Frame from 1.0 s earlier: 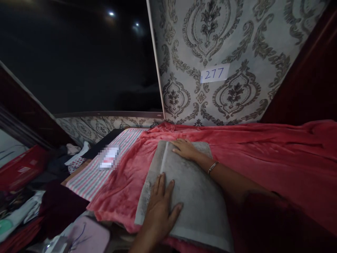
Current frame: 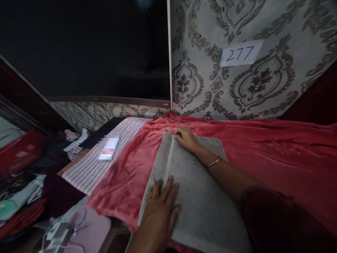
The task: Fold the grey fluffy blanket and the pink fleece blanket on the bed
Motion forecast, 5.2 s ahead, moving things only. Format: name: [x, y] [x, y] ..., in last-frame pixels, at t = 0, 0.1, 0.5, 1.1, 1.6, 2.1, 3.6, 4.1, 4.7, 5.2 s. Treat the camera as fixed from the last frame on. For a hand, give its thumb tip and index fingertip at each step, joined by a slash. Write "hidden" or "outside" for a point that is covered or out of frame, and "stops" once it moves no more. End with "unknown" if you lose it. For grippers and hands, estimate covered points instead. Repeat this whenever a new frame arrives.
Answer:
folded grey fluffy blanket: [192, 186] [193, 186] [194, 187] [195, 190] [191, 188] [192, 187] [190, 181] [189, 183] [206, 161] outside
left hand: [173, 206]/[179, 185] [173, 207]/[179, 185] [175, 209]/[181, 188] [175, 208]/[181, 188] [184, 213]/[186, 184] [185, 199]/[186, 180] [187, 140]/[182, 135] [189, 141]/[186, 136] [209, 109]/[201, 101] [273, 28]/[266, 17]
right hand: [175, 136]/[174, 136] [175, 137]/[175, 136] [175, 135]/[176, 136] [173, 140]/[169, 133] [169, 147]/[165, 137] [191, 171]/[184, 154] [224, 161]/[218, 151] [221, 162]/[217, 150] [240, 181]/[219, 165] outside

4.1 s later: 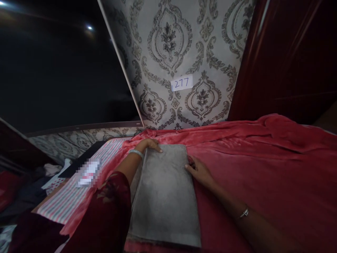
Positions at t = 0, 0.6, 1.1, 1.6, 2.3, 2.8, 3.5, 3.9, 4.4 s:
folded grey fluffy blanket: [164, 191] [162, 169] [209, 99] [208, 199] [209, 199] [203, 176] [204, 187] [202, 190] [199, 190]
left hand: [161, 153]/[160, 150] [157, 128]/[152, 123] [171, 84]/[165, 80] [161, 186]/[164, 184] [172, 185]/[160, 165] [162, 164]/[159, 143] [166, 173]/[162, 154] [165, 165]/[163, 158] [162, 165]/[161, 153]
right hand: [186, 166]/[184, 156] [184, 177]/[178, 168] [251, 123]/[245, 116] [254, 229]/[231, 213] [242, 175]/[233, 162] [245, 171]/[243, 147] [239, 176]/[237, 156] [226, 168]/[225, 153] [172, 170]/[173, 156]

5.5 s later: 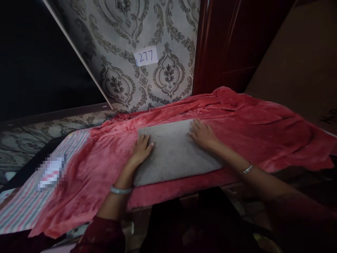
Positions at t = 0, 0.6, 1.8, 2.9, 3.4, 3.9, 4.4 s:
left hand: [152, 144]/[149, 136] [153, 166]/[152, 153] [153, 137]/[150, 132] [153, 137]/[150, 132] [148, 147]/[146, 138] [147, 179]/[149, 164] [142, 173]/[144, 161]
right hand: [187, 133]/[188, 124] [192, 162]/[193, 145] [176, 130]/[178, 123] [190, 157]/[192, 143] [198, 161]/[194, 145] [175, 187]/[169, 166] [219, 164]/[220, 144]

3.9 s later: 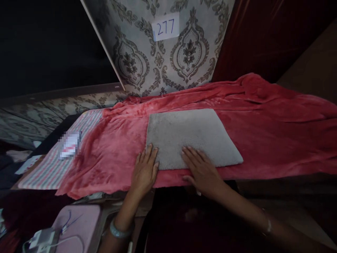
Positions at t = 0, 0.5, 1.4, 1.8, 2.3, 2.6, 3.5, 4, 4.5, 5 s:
left hand: [156, 162]/[157, 148] [151, 156]/[153, 145] [162, 149]/[161, 138] [165, 127]/[164, 120] [166, 130]/[164, 121] [165, 130]/[163, 121] [148, 129]/[149, 122] [152, 139]/[151, 130] [147, 138]/[150, 129] [148, 135]/[147, 130]
right hand: [182, 173]/[178, 153] [234, 157]/[239, 137] [214, 145]/[217, 132] [173, 131]/[169, 120] [204, 120]/[206, 113] [174, 120]/[172, 112] [175, 119]/[173, 110] [158, 125]/[160, 118] [150, 150]/[148, 135] [214, 141]/[216, 130]

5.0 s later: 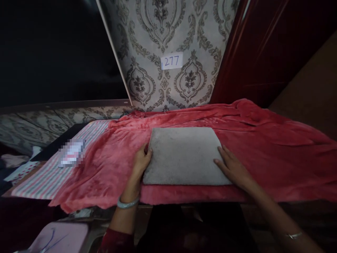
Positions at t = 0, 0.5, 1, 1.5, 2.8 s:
folded grey fluffy blanket: [185, 155] [188, 156] [188, 155] [206, 132] [199, 154]
left hand: [150, 149]/[149, 143] [152, 147]/[148, 141] [153, 147]/[148, 136] [146, 102]/[148, 98] [169, 148]/[171, 144]
right hand: [214, 160]/[216, 148] [217, 146]/[218, 138] [212, 143]/[212, 130] [251, 133]/[256, 118] [213, 134]/[210, 137]

